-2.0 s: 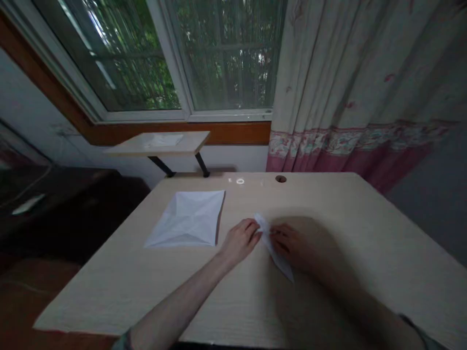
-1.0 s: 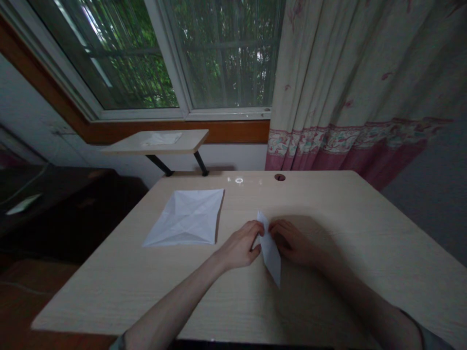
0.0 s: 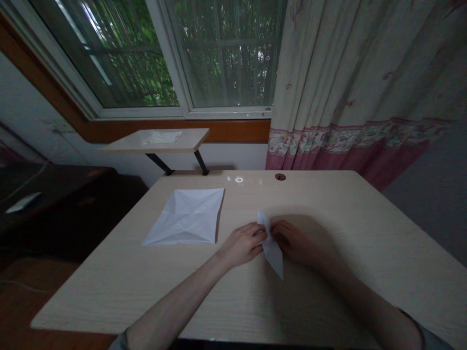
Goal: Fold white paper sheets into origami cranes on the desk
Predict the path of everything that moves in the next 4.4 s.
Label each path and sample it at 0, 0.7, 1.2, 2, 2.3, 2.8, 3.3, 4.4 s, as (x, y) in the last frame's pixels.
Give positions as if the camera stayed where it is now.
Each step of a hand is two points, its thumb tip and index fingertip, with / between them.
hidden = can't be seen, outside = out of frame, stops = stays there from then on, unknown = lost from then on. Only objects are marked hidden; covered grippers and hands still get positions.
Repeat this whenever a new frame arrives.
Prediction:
white origami paper crane: (270, 244) (267, 230) (268, 229) (265, 228) (265, 229) (264, 228) (265, 227) (264, 221)
left hand: (261, 246)/(267, 241) (267, 240)/(266, 237) (265, 234)/(265, 237) (262, 231)/(260, 220) (261, 232)/(266, 219) (263, 235)/(264, 222) (263, 235)/(263, 223) (260, 229)/(261, 216)
right hand: (279, 239)/(272, 240) (274, 238)/(271, 239) (273, 234)/(266, 232) (273, 233)/(264, 219) (271, 235)/(262, 219) (272, 235)/(264, 221) (271, 236)/(266, 221) (274, 231)/(268, 214)

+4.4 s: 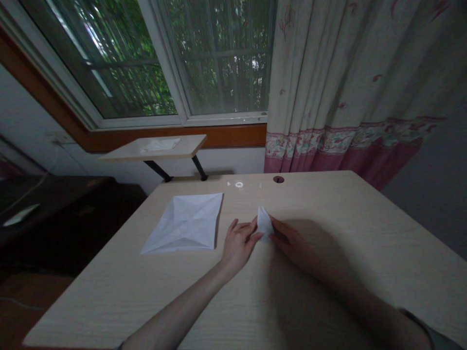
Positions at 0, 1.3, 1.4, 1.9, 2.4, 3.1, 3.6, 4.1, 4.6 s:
white origami paper crane: (264, 225) (268, 229) (268, 229) (269, 230) (266, 229) (266, 231) (266, 229) (269, 227) (271, 236)
left hand: (260, 233)/(260, 220) (266, 239)/(268, 238) (265, 239)/(268, 237) (265, 243)/(267, 240) (262, 239)/(264, 238) (266, 237)/(265, 238) (266, 236)/(263, 235) (265, 238)/(266, 235) (266, 238)/(268, 237)
right hand: (274, 235)/(267, 217) (275, 235)/(265, 230) (277, 235)/(269, 231) (282, 240)/(272, 240) (277, 241)/(271, 237) (277, 242)/(268, 243) (274, 243)/(269, 238) (277, 237)/(272, 234) (275, 244)/(270, 227)

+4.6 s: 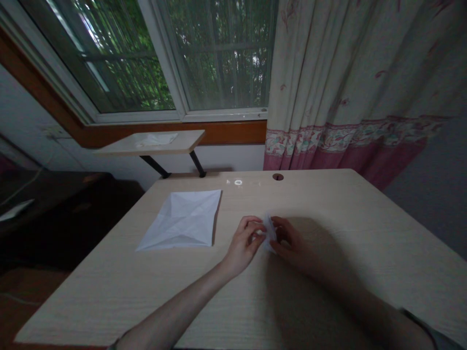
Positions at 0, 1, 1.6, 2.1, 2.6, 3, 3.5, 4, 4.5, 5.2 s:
white origami paper crane: (269, 233) (267, 241) (267, 241) (265, 236) (266, 223) (265, 220) (265, 222) stops
left hand: (264, 235)/(266, 234) (263, 243)/(263, 245) (263, 236)/(262, 243) (258, 233)/(257, 237) (248, 217)/(251, 222) (245, 216)/(246, 221) (245, 217)/(248, 224) (242, 217)/(242, 214) (257, 228)/(257, 224) (251, 221)/(254, 224)
right hand: (273, 241)/(268, 224) (274, 239)/(270, 238) (274, 236)/(277, 243) (277, 234)/(279, 239) (284, 219)/(280, 223) (286, 217)/(286, 222) (285, 217)/(283, 223) (288, 214)/(283, 216) (287, 221)/(279, 226) (279, 226)/(275, 225)

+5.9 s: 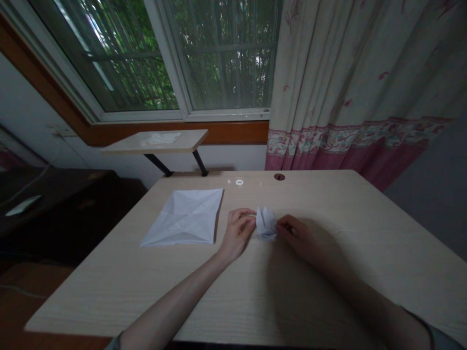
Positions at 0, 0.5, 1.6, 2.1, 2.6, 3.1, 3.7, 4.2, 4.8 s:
white origami paper crane: (266, 225) (267, 224) (267, 225) (269, 232) (269, 235) (269, 236) (270, 242) stops
left hand: (254, 221)/(259, 222) (257, 224)/(257, 222) (260, 227)/(258, 229) (257, 230)/(261, 232) (261, 234)/(258, 211) (259, 234)/(259, 227) (258, 233)/(263, 231) (256, 231)/(260, 230) (258, 234)/(265, 230)
right hand: (279, 227)/(280, 232) (281, 231)/(276, 234) (279, 236)/(273, 237) (281, 230)/(283, 237) (280, 231)/(281, 239) (278, 231)/(280, 238) (275, 237)/(278, 240) stops

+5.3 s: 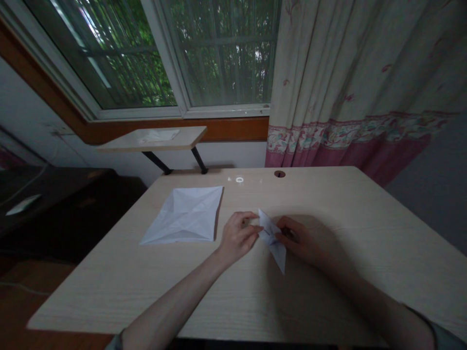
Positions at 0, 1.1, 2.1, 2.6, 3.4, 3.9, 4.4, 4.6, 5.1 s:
left hand: (257, 229)/(263, 229) (264, 238)/(266, 233) (262, 236)/(265, 240) (265, 236)/(265, 240) (262, 236)/(267, 229) (266, 238)/(271, 231) (263, 230)/(263, 233) (264, 230)/(263, 235) (264, 237)/(266, 239)
right hand: (276, 233)/(279, 237) (274, 238)/(281, 240) (269, 237)/(268, 238) (271, 233)/(269, 234) (273, 230)/(272, 233) (273, 231)/(276, 226) (281, 225)/(280, 228) (270, 239)/(272, 242) (271, 246)/(267, 241)

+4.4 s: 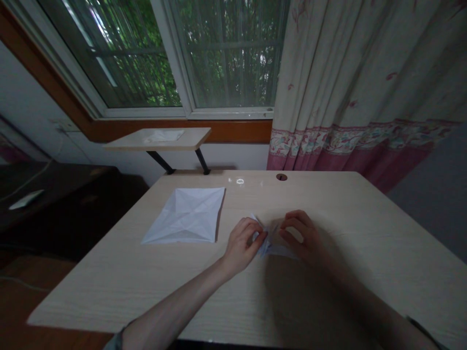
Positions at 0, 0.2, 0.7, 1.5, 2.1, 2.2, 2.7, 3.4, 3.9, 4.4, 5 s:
left hand: (265, 233)/(265, 236) (265, 233)/(264, 238) (265, 240)/(268, 242) (266, 240)/(268, 238) (263, 241)/(269, 243) (263, 242)/(269, 244) (266, 247)/(265, 244) (264, 238)/(267, 240) (272, 243)/(268, 235) (266, 236)/(266, 236) (263, 230)/(266, 235)
right hand: (283, 229)/(282, 232) (272, 242)/(274, 245) (272, 249)/(268, 244) (280, 237)/(273, 237) (279, 243)/(271, 247) (279, 244)/(271, 247) (282, 247)/(272, 248) (289, 230)/(288, 220) (274, 237)/(283, 247) stops

